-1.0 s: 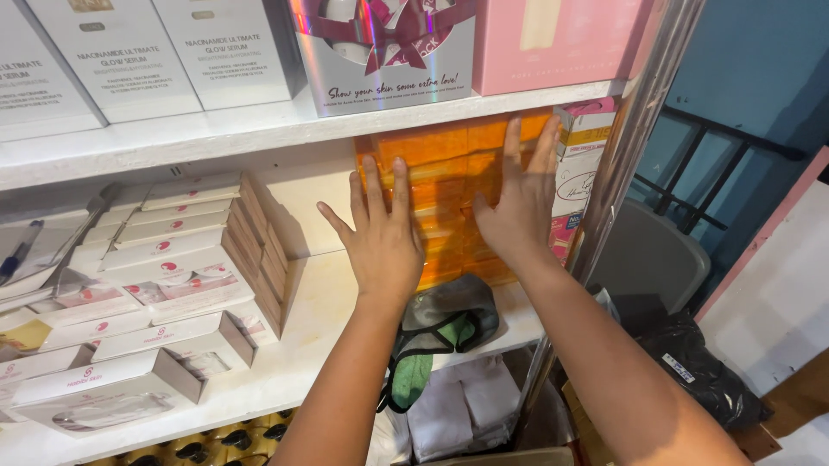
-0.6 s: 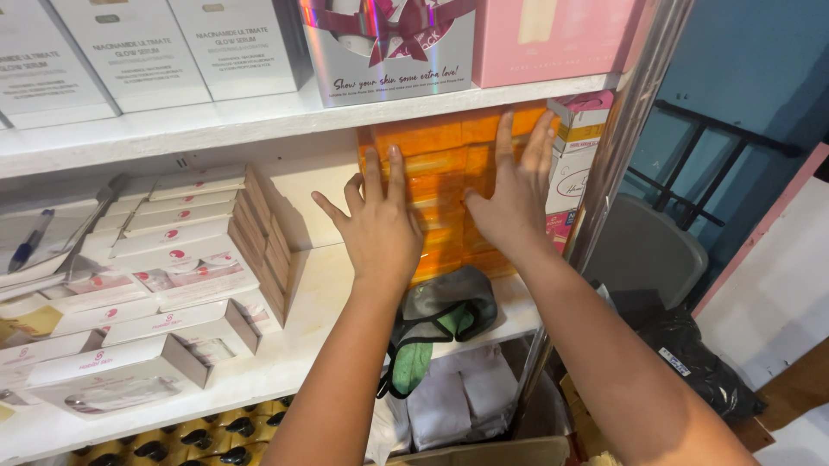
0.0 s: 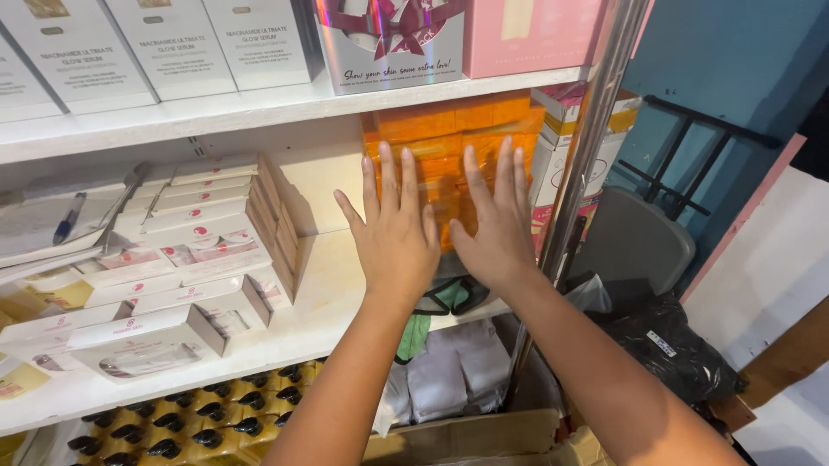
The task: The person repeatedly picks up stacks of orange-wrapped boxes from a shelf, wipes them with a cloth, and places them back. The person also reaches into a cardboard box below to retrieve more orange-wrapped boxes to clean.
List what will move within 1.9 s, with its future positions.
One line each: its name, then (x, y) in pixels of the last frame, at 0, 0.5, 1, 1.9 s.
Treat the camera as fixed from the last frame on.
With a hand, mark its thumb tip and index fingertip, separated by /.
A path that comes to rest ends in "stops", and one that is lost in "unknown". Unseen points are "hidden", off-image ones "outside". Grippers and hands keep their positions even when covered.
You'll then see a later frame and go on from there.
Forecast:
left hand: (427, 210)/(404, 153) (409, 257)/(386, 189) (345, 295)/(306, 232) (66, 298)/outside
right hand: (453, 223)/(469, 147) (446, 266)/(453, 190) (386, 297)/(375, 221) (119, 303)/(103, 227)

